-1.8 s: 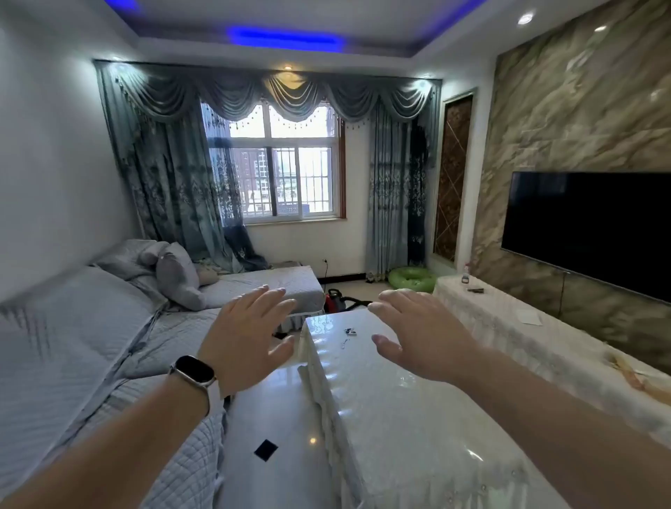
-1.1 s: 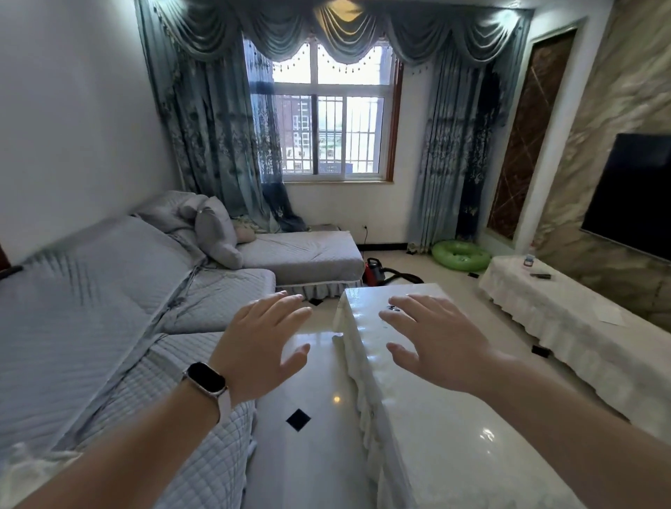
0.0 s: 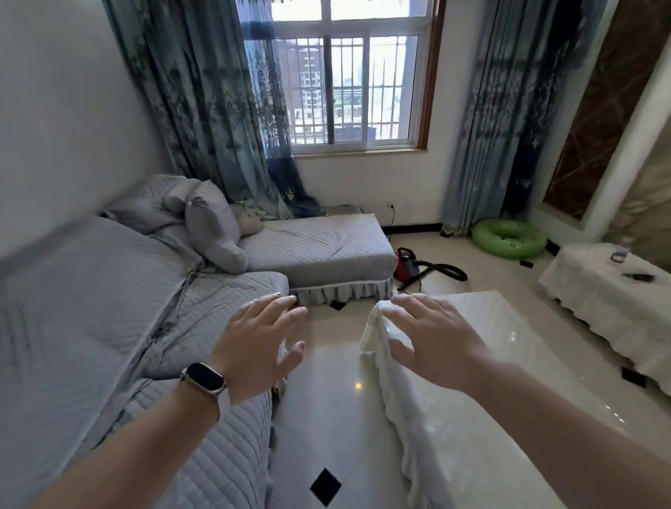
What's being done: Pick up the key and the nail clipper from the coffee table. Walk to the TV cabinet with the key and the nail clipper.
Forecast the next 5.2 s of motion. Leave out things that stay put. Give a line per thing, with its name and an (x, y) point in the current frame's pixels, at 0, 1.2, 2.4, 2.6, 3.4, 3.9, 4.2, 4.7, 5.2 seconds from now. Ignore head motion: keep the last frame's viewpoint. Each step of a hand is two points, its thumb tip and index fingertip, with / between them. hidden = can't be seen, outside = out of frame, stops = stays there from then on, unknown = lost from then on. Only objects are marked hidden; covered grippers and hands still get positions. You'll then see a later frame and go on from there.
keys with white oval fob: (445, 333) (445, 333) (445, 333) (445, 333) (446, 336) (444, 326) (450, 303) (456, 261) (465, 273)
silver nail clipper: hidden (439, 359) (439, 359) (439, 359) (439, 357) (445, 339) (453, 315) hidden hidden
left hand: (301, 344)/(301, 311) (357, 224)/(363, 216) (442, 276)/(449, 276) (442, 303)/(448, 304) (440, 334)/(444, 331) (446, 327)/(444, 325) (453, 305)/(453, 303) (464, 259)/(462, 259) (474, 269)/(473, 270)
right hand: (393, 343)/(389, 315) (394, 231)/(402, 230) (458, 285)/(464, 288) (452, 311)/(457, 316) (436, 358)/(437, 359) (444, 335)/(444, 334) (454, 310)/(452, 309) (465, 274)/(462, 270) (469, 285)/(465, 281)

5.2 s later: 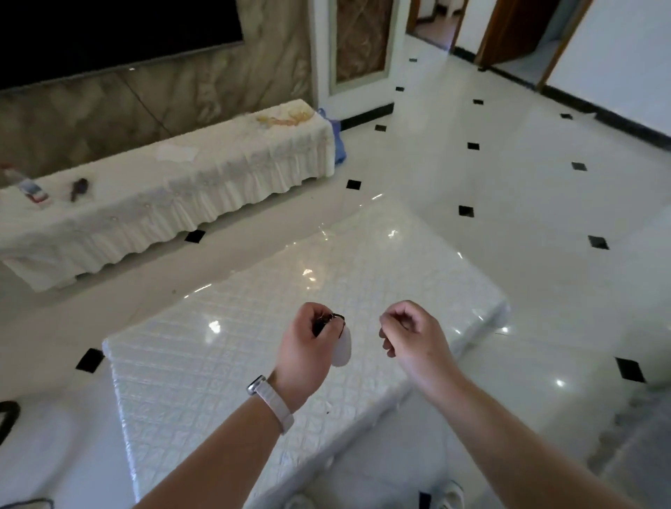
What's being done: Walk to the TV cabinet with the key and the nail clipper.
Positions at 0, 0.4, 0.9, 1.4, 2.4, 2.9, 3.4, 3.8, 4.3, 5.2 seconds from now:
keys with white oval fob: (334, 335) (542, 309) outside outside outside (648, 78) (557, 38) (501, 26) (454, 1) (343, 13)
silver nail clipper: hidden hidden hidden hidden hidden hidden (602, 29) (535, 23) hidden hidden
left hand: (336, 316)/(333, 318) (557, 291)/(557, 293) outside outside outside (653, 66)/(662, 63) (561, 25)/(563, 26) (503, 14)/(506, 14) outside (342, 3)/(343, 4)
right hand: (384, 322)/(383, 328) (614, 307)/(616, 312) outside outside outside outside (603, 15)/(602, 15) (535, 8)/(534, 9) outside outside

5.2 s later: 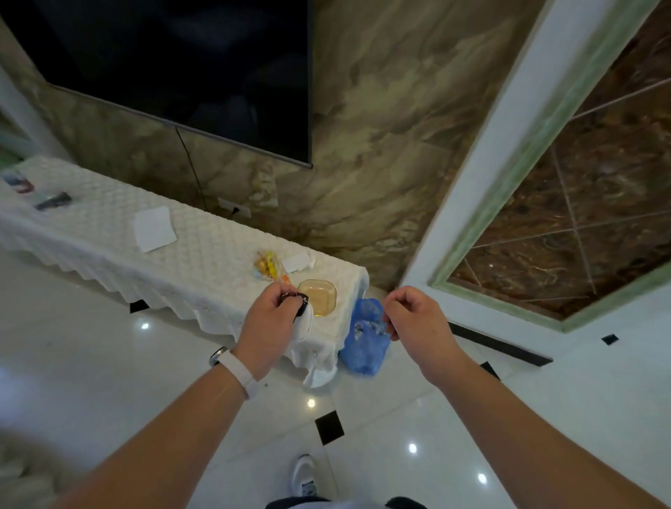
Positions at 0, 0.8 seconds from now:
keys with white oval fob: (299, 309) (305, 241)
left hand: (297, 296)/(302, 298) (307, 236)/(307, 240)
right hand: (388, 303)/(382, 308) (354, 232)/(353, 235)

